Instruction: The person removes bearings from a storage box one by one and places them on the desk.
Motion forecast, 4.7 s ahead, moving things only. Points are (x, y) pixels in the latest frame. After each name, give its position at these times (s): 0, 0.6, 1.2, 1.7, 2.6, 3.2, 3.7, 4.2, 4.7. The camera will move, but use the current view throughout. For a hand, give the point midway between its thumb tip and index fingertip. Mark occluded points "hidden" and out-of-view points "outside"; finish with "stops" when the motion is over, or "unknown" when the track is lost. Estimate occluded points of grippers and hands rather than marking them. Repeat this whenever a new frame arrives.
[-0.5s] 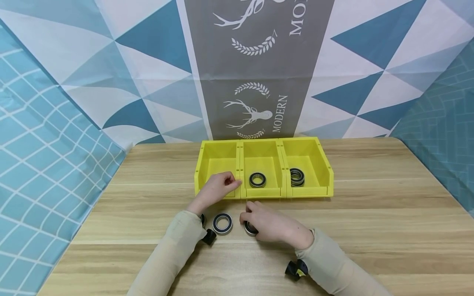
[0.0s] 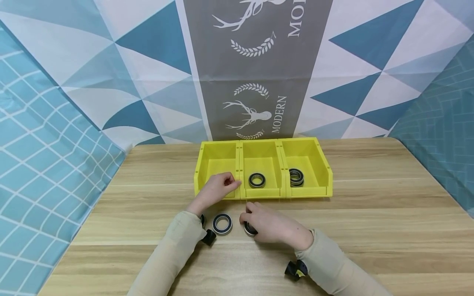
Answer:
right hand: (244, 233) (247, 189) (247, 179) (247, 183) (248, 180) stops

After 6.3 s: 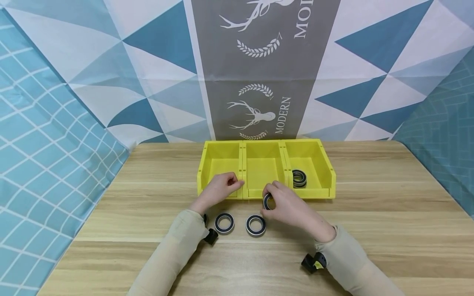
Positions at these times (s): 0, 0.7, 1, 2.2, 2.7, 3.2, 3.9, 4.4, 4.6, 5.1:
black and silver ball bearing: (271, 201) (272, 212) (273, 215) (274, 221) stops
right hand: (258, 207) (262, 217) (265, 221) (266, 228) (265, 229) (265, 230) (264, 230) (273, 209) (291, 195) (293, 173)

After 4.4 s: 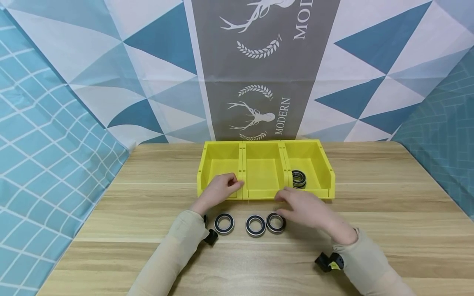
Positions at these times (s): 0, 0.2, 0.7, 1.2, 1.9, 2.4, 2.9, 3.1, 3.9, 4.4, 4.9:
right hand: (273, 209) (291, 195) (292, 173) (289, 175) (290, 178) (291, 178) (291, 180) (291, 180) (293, 177) stops

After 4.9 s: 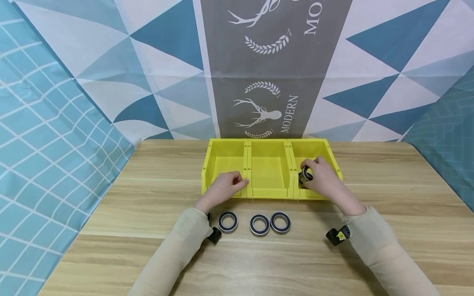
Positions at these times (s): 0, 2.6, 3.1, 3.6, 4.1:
black and silver ball bearing: (309, 173) (310, 198) (307, 204) (307, 209) (307, 214)
right hand: (300, 176) (299, 203) (298, 209) (298, 216) (298, 221)

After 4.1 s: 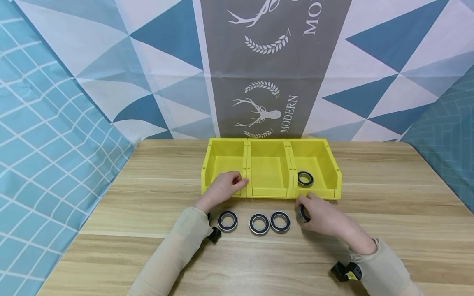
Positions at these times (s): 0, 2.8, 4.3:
right hand: (297, 220) (295, 230) (298, 177)

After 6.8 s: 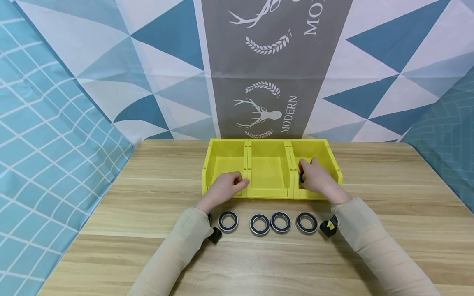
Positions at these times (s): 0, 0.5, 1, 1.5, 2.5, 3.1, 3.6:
black and silver ball bearing: (305, 177) (307, 176) (308, 175) (309, 174) (316, 177) (321, 190) hidden
right hand: (298, 178) (299, 176) (300, 176) (299, 176) (307, 177) (313, 191) unknown

